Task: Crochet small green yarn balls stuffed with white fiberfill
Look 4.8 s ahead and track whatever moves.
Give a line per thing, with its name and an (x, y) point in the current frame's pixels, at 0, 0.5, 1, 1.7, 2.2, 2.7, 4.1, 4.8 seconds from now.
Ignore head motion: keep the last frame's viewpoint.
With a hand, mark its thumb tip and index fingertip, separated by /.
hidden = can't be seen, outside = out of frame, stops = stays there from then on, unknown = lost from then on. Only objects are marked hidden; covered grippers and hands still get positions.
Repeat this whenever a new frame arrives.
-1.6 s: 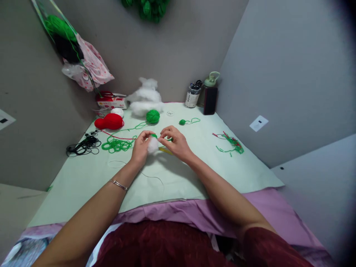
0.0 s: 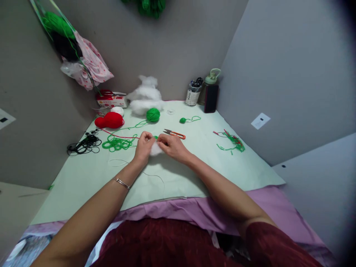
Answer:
right hand: (158, 144)/(157, 146) (162, 137)/(163, 142) (157, 144)/(158, 147) (160, 141)/(160, 144) (160, 135)/(163, 139) (159, 140)/(162, 143) (163, 141)/(161, 143) (162, 140)/(162, 142)

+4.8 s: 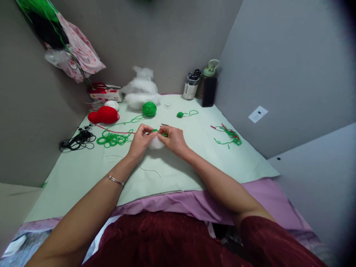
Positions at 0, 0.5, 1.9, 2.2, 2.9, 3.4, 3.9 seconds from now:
right hand: (159, 134)/(160, 137) (156, 138)/(155, 139) (156, 140)/(154, 140) (158, 137)/(158, 139) (156, 139)/(159, 142) (159, 134)/(160, 139) (153, 138)/(153, 142)

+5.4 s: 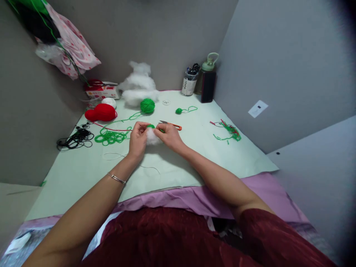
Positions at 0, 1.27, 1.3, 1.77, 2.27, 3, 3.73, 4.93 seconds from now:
small green crochet piece: (151, 127) (154, 124) (154, 124) (140, 119) (124, 115) (145, 124) hidden (134, 119)
small wad of white fiberfill: (152, 136) (153, 135) (153, 135) (143, 130) (127, 127) (146, 136) (148, 137) (135, 131)
yellow crochet hook: hidden hidden hidden (159, 141) (160, 141) (163, 141) (167, 142) (167, 142)
left hand: (152, 130)/(149, 126) (153, 128)/(154, 121) (154, 128)/(154, 121) (142, 122)/(140, 120) (125, 114)/(123, 115) (149, 127)/(150, 122) unknown
right hand: (154, 129)/(157, 136) (156, 130)/(158, 136) (156, 130)/(159, 135) (154, 130)/(150, 128) (160, 142)/(155, 138) (156, 127)/(152, 132) (156, 132)/(152, 136) (152, 146)/(149, 151)

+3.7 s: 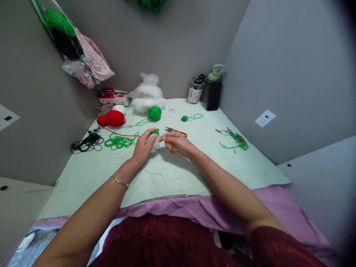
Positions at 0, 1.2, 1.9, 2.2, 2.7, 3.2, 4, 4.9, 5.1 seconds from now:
small green crochet piece: hidden (143, 126) (147, 127) (151, 128) (151, 129) (156, 133) (161, 134) stops
small wad of white fiberfill: (155, 143) (143, 137) (150, 138) (155, 139) (152, 141) (157, 144) (160, 147) (165, 144) (165, 145)
right hand: (163, 138)/(159, 142) (159, 152)/(155, 157) (161, 137)/(163, 143) (163, 133)/(164, 135) (169, 128)/(169, 134) (160, 137)/(162, 137) (163, 137)/(166, 142) (166, 136)/(168, 139) (165, 136)/(166, 140)

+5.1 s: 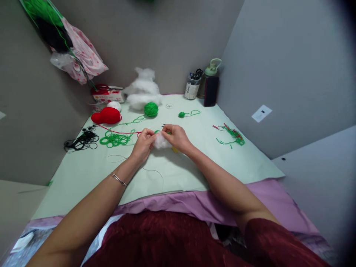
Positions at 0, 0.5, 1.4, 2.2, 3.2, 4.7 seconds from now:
small wad of white fiberfill: (161, 142) (155, 146) (152, 145) (153, 144) (155, 145) (160, 138)
right hand: (162, 132)/(163, 136) (158, 139)/(157, 141) (155, 140)/(154, 142) (160, 128)/(164, 128) (158, 136)/(158, 140) (163, 132)/(162, 135)

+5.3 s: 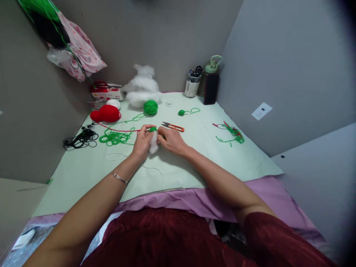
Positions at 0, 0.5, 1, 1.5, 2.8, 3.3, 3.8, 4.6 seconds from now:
right hand: (158, 137)/(156, 138) (158, 131)/(161, 136) (156, 139)/(155, 139) (161, 130)/(162, 135) (158, 134)/(158, 137) (158, 130)/(159, 136) (155, 138)/(153, 138) (160, 133)/(159, 137)

